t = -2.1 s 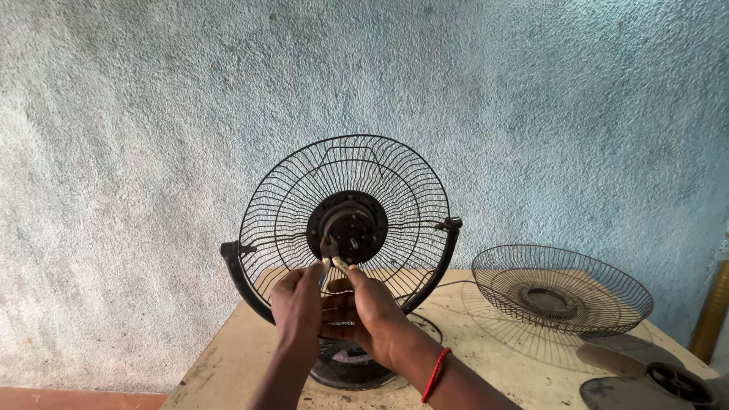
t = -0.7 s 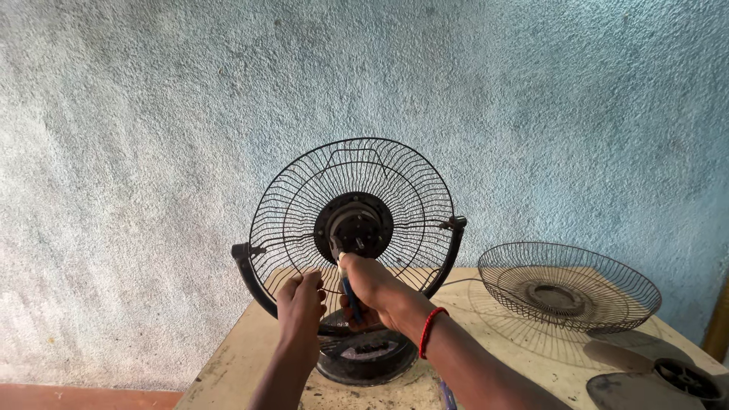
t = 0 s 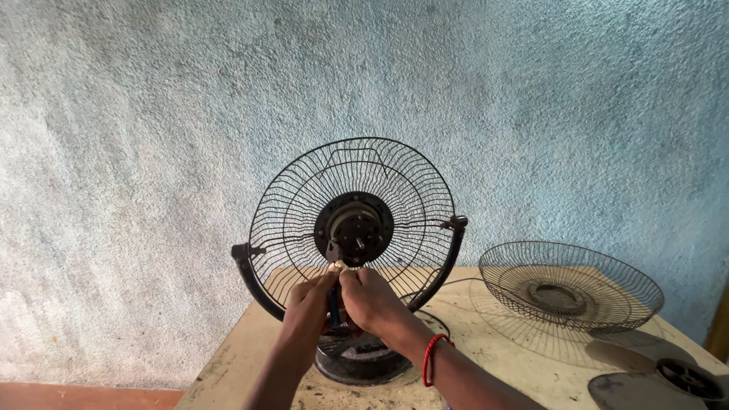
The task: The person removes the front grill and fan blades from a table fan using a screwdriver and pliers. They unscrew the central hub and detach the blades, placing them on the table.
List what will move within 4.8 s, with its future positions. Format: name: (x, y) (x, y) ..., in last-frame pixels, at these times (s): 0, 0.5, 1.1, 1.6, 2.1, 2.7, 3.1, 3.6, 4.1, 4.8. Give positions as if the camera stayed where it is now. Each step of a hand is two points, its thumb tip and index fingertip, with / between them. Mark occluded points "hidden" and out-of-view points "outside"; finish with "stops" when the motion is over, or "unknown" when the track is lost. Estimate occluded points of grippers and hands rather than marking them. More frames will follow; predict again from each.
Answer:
pliers with blue and cream handles: (336, 271) (340, 269) (341, 265) (339, 265) (340, 267) (345, 269) (347, 258) (351, 245) (379, 262) (451, 319)
left hand: (330, 271)/(349, 288) (329, 272)/(335, 280) (329, 267)/(339, 278) (311, 251)/(318, 267) (286, 262)/(300, 269) (302, 276)/(294, 286) (317, 272)/(322, 291) (324, 278)/(336, 286) (328, 282)/(338, 293) (330, 239)/(313, 247)
right hand: (345, 270)/(352, 306) (355, 271)/(348, 298) (355, 265)/(351, 292) (351, 262)/(327, 279) (347, 252)/(323, 274) (345, 261)/(345, 283) (340, 286)/(358, 297) (393, 263)/(386, 244) (415, 272)/(407, 246) (461, 332)/(472, 308)

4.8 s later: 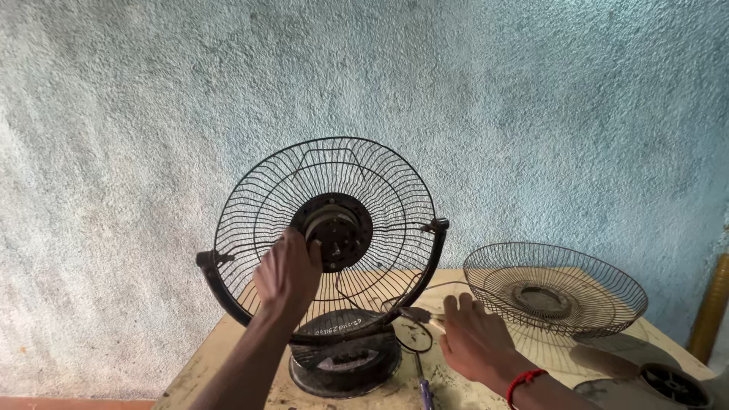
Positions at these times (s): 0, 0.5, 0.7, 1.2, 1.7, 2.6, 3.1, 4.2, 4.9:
pliers with blue and cream handles: (436, 323) (469, 358) (476, 368) (478, 368) stops
left hand: (313, 243)/(295, 251) (320, 244)/(304, 262) (316, 254)/(297, 251) (316, 243)/(299, 268) (312, 252)/(293, 250) (307, 270)/(315, 258) (306, 283)/(307, 260) (313, 286)/(301, 244) (317, 283)/(306, 253)
right hand: (446, 337)/(457, 312) (476, 375)/(485, 350) (483, 385)/(492, 362) (482, 388)/(482, 367) (432, 341)/(443, 336) (334, 258)/(322, 248) (343, 263)/(319, 246) (346, 267)/(323, 249) (336, 264)/(320, 248)

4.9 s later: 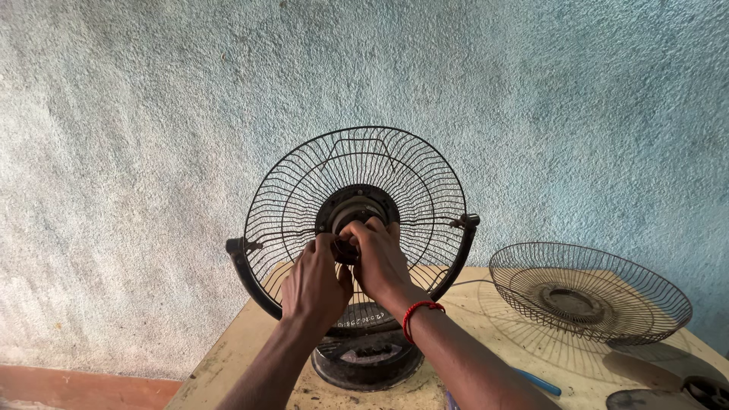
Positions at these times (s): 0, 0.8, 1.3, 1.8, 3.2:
left hand: (341, 275)/(331, 244) (336, 264)/(326, 242) (334, 247)/(322, 250) (345, 239)/(347, 262) (361, 252)/(369, 261)
right hand: (361, 257)/(345, 240) (362, 260)/(346, 241) (363, 258)/(350, 245) (351, 250)/(346, 247) (370, 256)/(363, 247)

